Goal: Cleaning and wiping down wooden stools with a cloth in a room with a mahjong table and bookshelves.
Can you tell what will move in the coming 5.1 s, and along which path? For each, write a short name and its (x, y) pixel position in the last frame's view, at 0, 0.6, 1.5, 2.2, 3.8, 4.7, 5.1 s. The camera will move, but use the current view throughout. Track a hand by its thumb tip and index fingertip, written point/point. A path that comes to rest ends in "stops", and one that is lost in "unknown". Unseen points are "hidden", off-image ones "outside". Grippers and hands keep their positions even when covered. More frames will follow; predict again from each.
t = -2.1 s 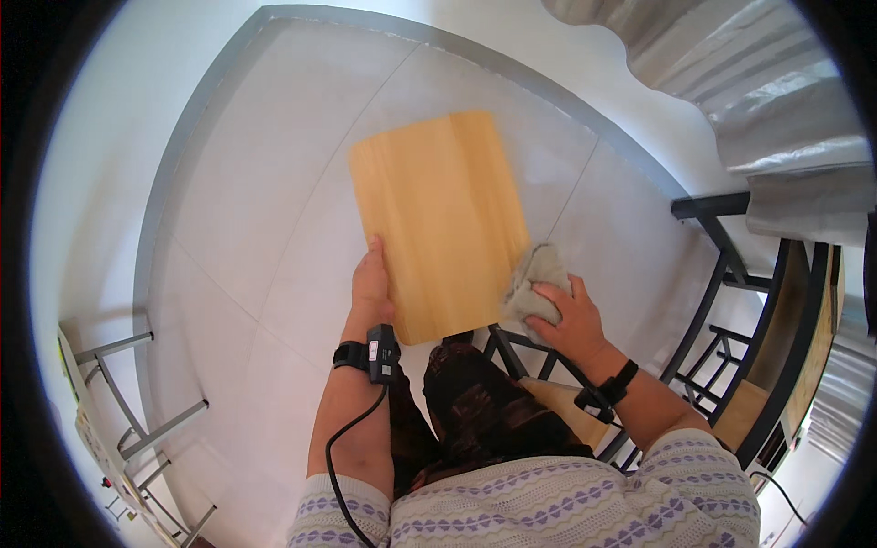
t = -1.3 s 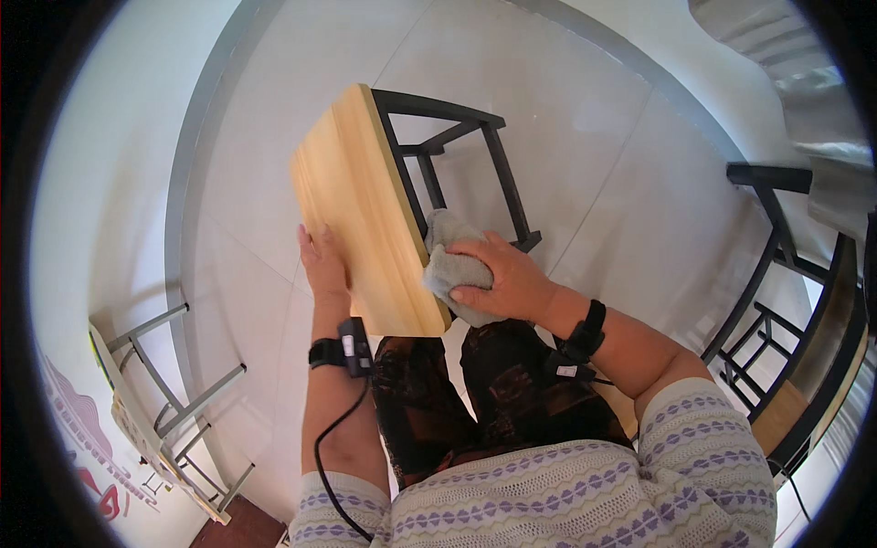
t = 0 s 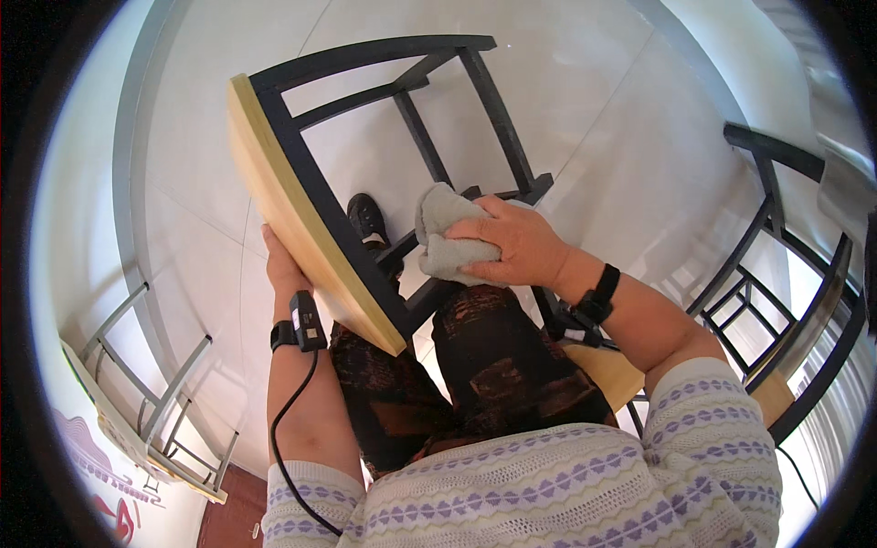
wooden stool with black metal legs: (363, 192) (354, 184) (353, 188) (344, 180) (346, 198) (359, 207) (357, 202)
gray cleaning cloth: (449, 236) (425, 246) (252, 112) (251, 102) (464, 57) (476, 102) (492, 130)
left hand: (266, 224)/(296, 225) (263, 230)/(292, 228) (261, 235)/(290, 234) (260, 246)/(290, 242) (267, 255)/(294, 249) (261, 245)/(292, 245) (255, 230)/(284, 232)
right hand: (469, 272)/(452, 232) (450, 287)/(428, 247) (272, 147)/(265, 100) (258, 120)/(261, 89) (469, 32)/(486, 22) (491, 134)/(473, 114) (510, 160)/(493, 149)

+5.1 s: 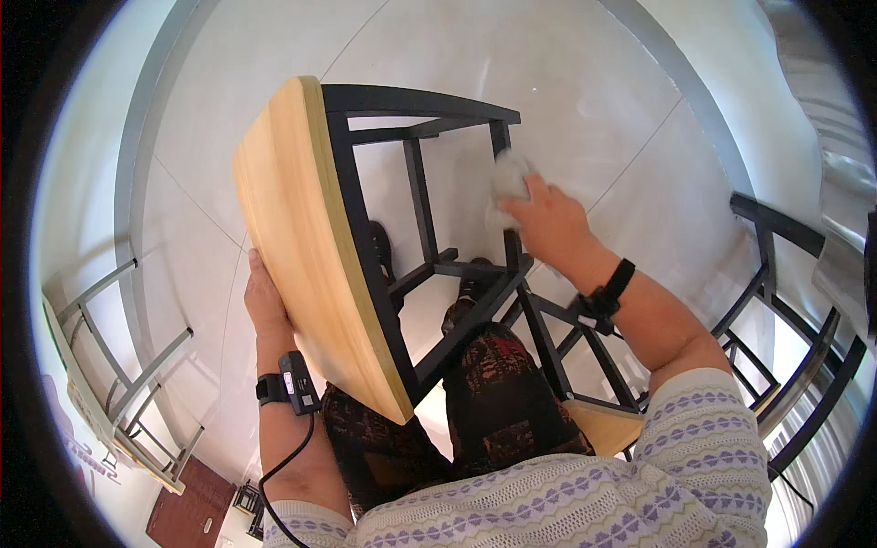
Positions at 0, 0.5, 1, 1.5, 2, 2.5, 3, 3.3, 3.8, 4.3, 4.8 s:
wooden stool with black metal legs: (359, 240) (360, 247) (354, 252) (346, 239) (338, 233) (345, 230) (348, 231) (352, 229) (349, 228) (341, 228) (329, 236)
gray cleaning cloth: (510, 188) (492, 188) (510, 281) (550, 269) (499, 226) (539, 234) (527, 227) (556, 233) (608, 280) (507, 238) (507, 244)
left hand: (250, 253)/(279, 257) (247, 255)/(278, 255) (245, 257)/(274, 263) (245, 270)/(272, 271) (239, 279)/(268, 276) (241, 278)/(269, 275) (243, 275)/(272, 270) (244, 274)/(273, 269) (243, 277)/(269, 269) (238, 276)/(265, 271) (235, 287)/(261, 281)
right hand: (523, 222)/(508, 207) (512, 224)/(488, 209) (522, 303)/(502, 288) (550, 276)/(540, 253) (501, 245)/(504, 224) (550, 218)/(563, 203) (533, 228)/(532, 205) (567, 235)/(561, 217) (616, 266)/(616, 260) (517, 215)/(529, 205) (512, 224)/(524, 213)

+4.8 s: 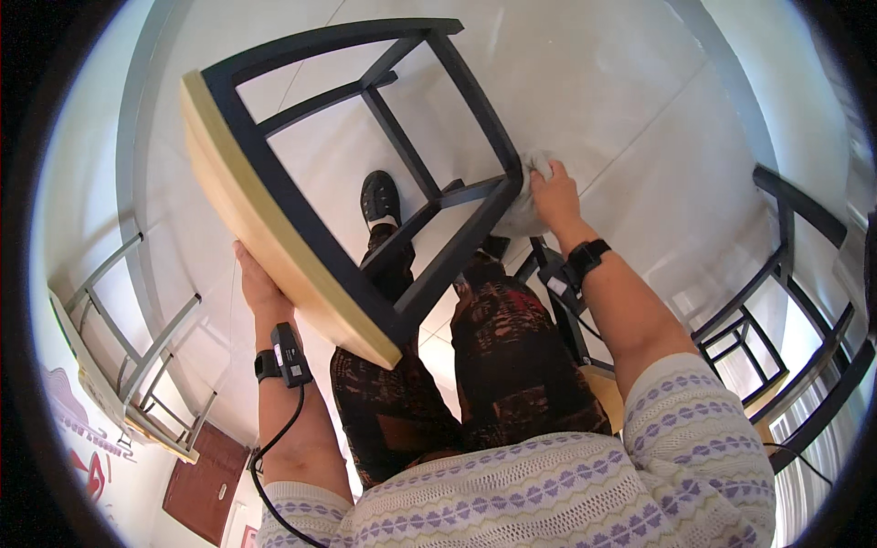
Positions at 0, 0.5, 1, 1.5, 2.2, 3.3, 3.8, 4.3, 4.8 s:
wooden stool with black metal legs: (337, 185) (353, 168) (355, 135) (358, 117) (361, 164) (326, 217) (325, 214) (332, 203) (329, 227)
gray cleaning cloth: (528, 195) (563, 156) (540, 188) (515, 181) (496, 272) (447, 166) (466, 144) (545, 102) (450, 50)
left hand: (237, 244)/(265, 236) (236, 212)/(266, 204) (231, 168)/(261, 170) (242, 126)/(270, 141) (221, 164)/(243, 178) (157, 215)/(198, 191) (156, 219)/(194, 196) (161, 208)/(199, 188) (164, 225)/(203, 201)
right hand: (533, 173)/(546, 163) (564, 146)/(570, 129) (537, 174)/(543, 158) (482, 142)/(473, 112) (454, 299)/(430, 228) (447, 208)/(455, 176) (465, 192)/(468, 165) (532, 90)/(540, 80) (434, 45)/(446, 15)

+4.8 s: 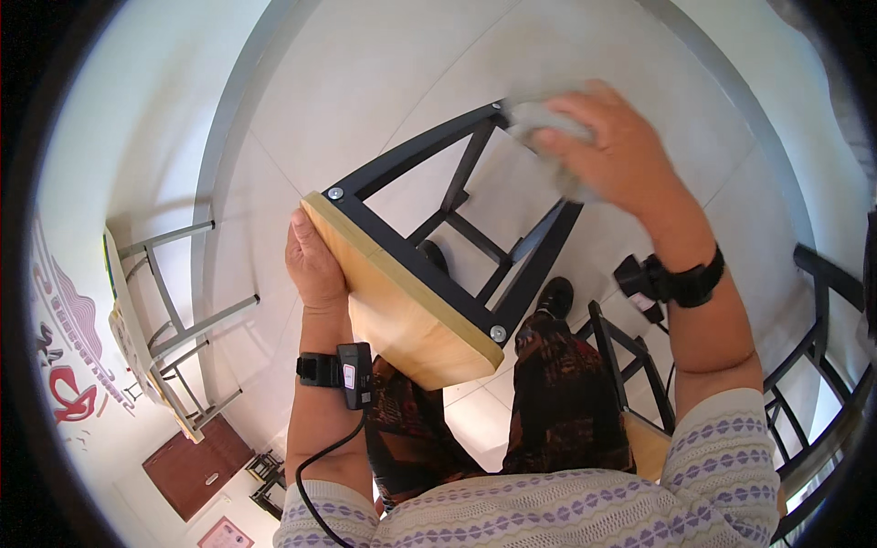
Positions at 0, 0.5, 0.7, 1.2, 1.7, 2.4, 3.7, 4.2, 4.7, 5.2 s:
wooden stool with black metal legs: (432, 258) (425, 256) (430, 250) (532, 206) (528, 209) (460, 260) (445, 277) (451, 279) (453, 284) (448, 270)
gray cleaning cloth: (551, 140) (370, 173) (390, 164) (436, 166) (526, 93) (516, 167) (623, 270) (569, 203) (582, 300) (540, 199)
left hand: (289, 213)/(324, 207) (294, 226)/(328, 219) (297, 225)/(330, 220) (375, 211)/(412, 225) (383, 224)/(417, 237) (301, 214)/(332, 241) (361, 122)/(375, 170) (384, 132)/(396, 181) (411, 137)/(409, 188) (384, 128)/(390, 172)
right hand: (542, 136)/(549, 112) (356, 165)/(354, 147) (389, 146)/(397, 136) (421, 196)/(432, 181) (513, 67)/(523, 60) (505, 165)/(510, 140) (626, 242)/(633, 229) (559, 224)/(559, 204) (585, 295)/(582, 280) (544, 233)/(527, 225)

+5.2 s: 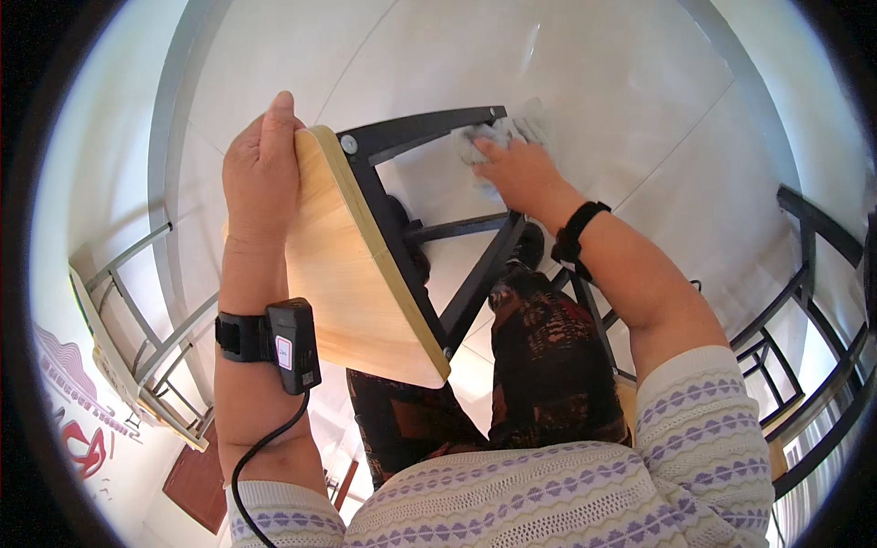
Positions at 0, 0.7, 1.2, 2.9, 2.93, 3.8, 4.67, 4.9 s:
wooden stool with black metal legs: (384, 244) (366, 246) (353, 251) (345, 380) (343, 381) (303, 410) (263, 449) (260, 443)
gray cleaning cloth: (493, 142) (503, 201) (491, 138) (344, 312) (364, 297) (630, 145) (308, 436) (257, 387)
left hand: (281, 94)/(300, 142) (237, 117)/(263, 151) (224, 131)/(248, 156) (236, 327)/(266, 342) (242, 329)/(269, 344) (275, 413)/(294, 426) (376, 513)/(361, 521) (386, 507)/(372, 515)
right hand: (501, 180)/(481, 172) (500, 211)/(496, 200) (487, 134)/(483, 121) (346, 317)/(335, 279) (367, 298)/(358, 261) (627, 110)/(638, 77) (330, 459)/(285, 413) (271, 400)/(231, 363)

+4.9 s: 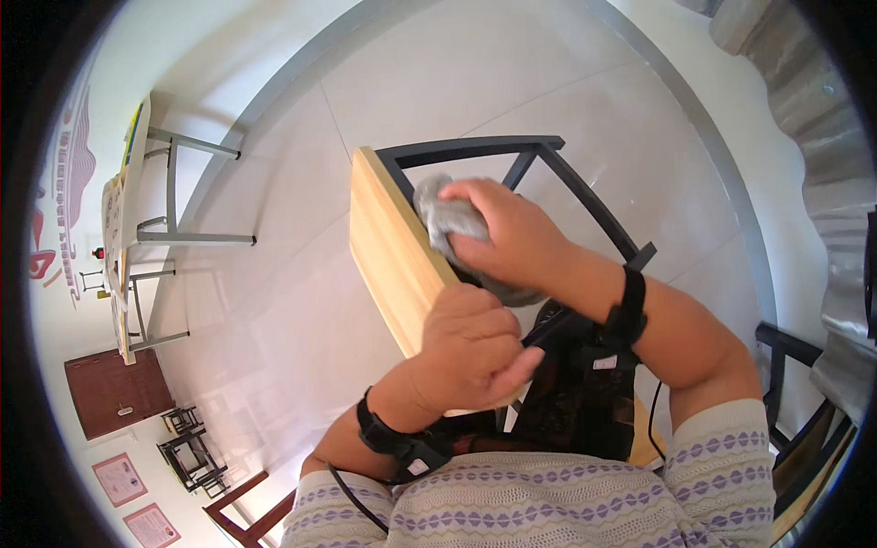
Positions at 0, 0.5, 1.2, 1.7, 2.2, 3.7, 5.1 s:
wooden stool with black metal legs: (445, 253) (450, 248) (488, 253) (490, 248) (501, 243) (480, 247) (506, 208)
gray cleaning cloth: (455, 226) (431, 172) (547, 307) (640, 245) (593, 246) (563, 251) (562, 253)
left hand: (522, 349)/(506, 356) (547, 362)/(519, 366) (540, 349)/(528, 354) (535, 351)/(516, 356) (546, 305)/(529, 315) (387, 234)/(403, 234) (504, 160)/(486, 129)
right hand: (459, 241)/(451, 199) (439, 186)/(422, 157) (563, 333)/(540, 306) (652, 250)/(632, 226) (574, 226)/(567, 209) (506, 207)/(498, 223) (531, 230)/(529, 227)

